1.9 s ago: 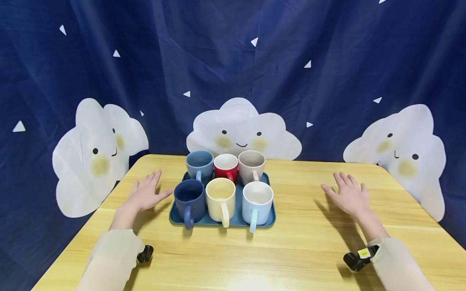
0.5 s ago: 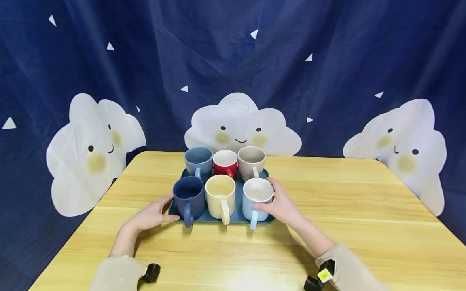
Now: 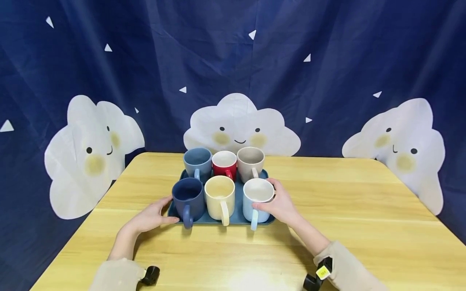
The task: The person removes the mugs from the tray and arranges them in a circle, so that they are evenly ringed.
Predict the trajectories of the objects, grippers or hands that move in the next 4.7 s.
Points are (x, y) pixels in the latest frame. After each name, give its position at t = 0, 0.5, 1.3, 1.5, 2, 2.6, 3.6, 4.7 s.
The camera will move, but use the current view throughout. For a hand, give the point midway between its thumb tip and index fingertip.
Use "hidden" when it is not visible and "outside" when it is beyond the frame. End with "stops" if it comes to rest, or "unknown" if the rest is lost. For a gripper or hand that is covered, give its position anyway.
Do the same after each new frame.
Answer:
light blue mug with white interior: (258, 200) (301, 184) (327, 174) stops
right hand: (258, 193) (303, 176) (331, 166) (330, 166) (331, 167) (340, 159) (263, 175) (221, 190)

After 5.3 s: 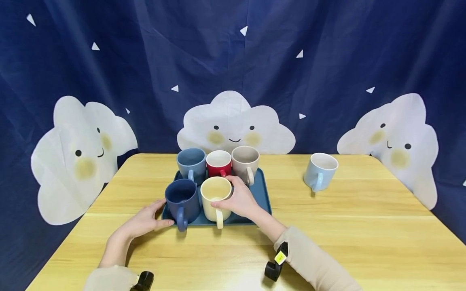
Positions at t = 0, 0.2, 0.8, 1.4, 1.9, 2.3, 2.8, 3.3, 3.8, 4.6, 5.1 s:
cream yellow mug: (216, 199) (215, 199) (216, 200) (262, 187) (289, 178) (290, 180) (293, 179) stops
right hand: (216, 191) (215, 191) (216, 193) (265, 180) (294, 171) (293, 173) (294, 173) (301, 173) (304, 170) (256, 172) (208, 183)

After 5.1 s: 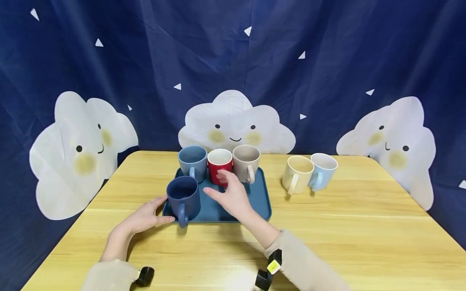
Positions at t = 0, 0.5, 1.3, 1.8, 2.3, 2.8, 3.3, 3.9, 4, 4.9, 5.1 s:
dark navy mug: (183, 199) (183, 198) (182, 198) (184, 198) (205, 192) (233, 190) (277, 188) (329, 193) (334, 194) (349, 193) (347, 191)
right hand: (210, 180) (188, 188) (181, 190) (182, 190) (203, 184) (231, 183) (278, 180) (333, 184) (338, 186) (354, 185) (352, 182)

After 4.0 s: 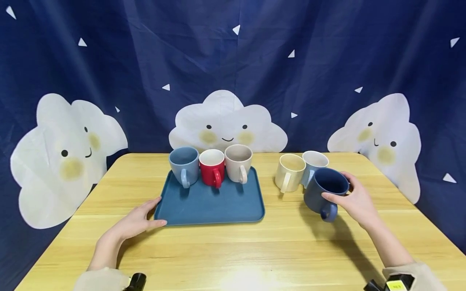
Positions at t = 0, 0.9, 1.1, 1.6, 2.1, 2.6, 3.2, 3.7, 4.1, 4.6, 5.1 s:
dark navy mug: (325, 192) (340, 190) (338, 187) stops
right hand: (330, 183) (344, 181) (343, 179) (343, 176) (344, 175) (352, 169) (321, 152) (274, 155) (252, 161) (241, 172) (241, 173)

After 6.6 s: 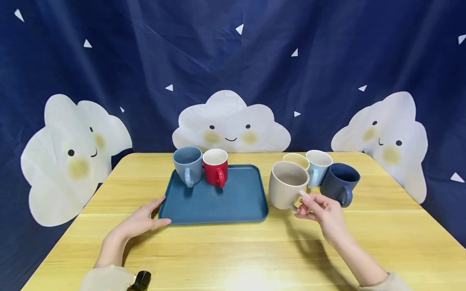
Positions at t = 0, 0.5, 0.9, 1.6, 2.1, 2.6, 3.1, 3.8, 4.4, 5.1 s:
gray-beige mug: (288, 185) (304, 194) (302, 194) (297, 192) stops
right hand: (300, 202) (315, 211) (312, 211) (306, 208) (303, 206) (307, 202) (270, 190) (224, 173) (217, 176) (222, 181)

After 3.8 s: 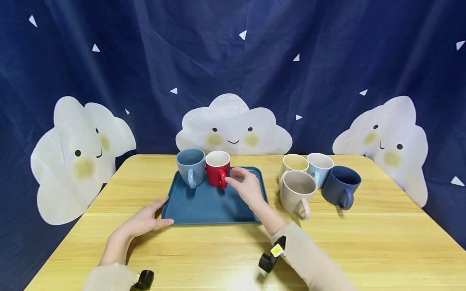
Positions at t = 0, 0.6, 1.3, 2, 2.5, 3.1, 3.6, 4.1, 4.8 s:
red mug with white interior: (218, 169) (218, 169) (220, 174) (245, 157) (276, 153) (340, 163) (340, 185) (334, 200) (337, 205)
right hand: (227, 174) (220, 177) (224, 182) (254, 171) (288, 168) (355, 182) (356, 205) (348, 216) (354, 219)

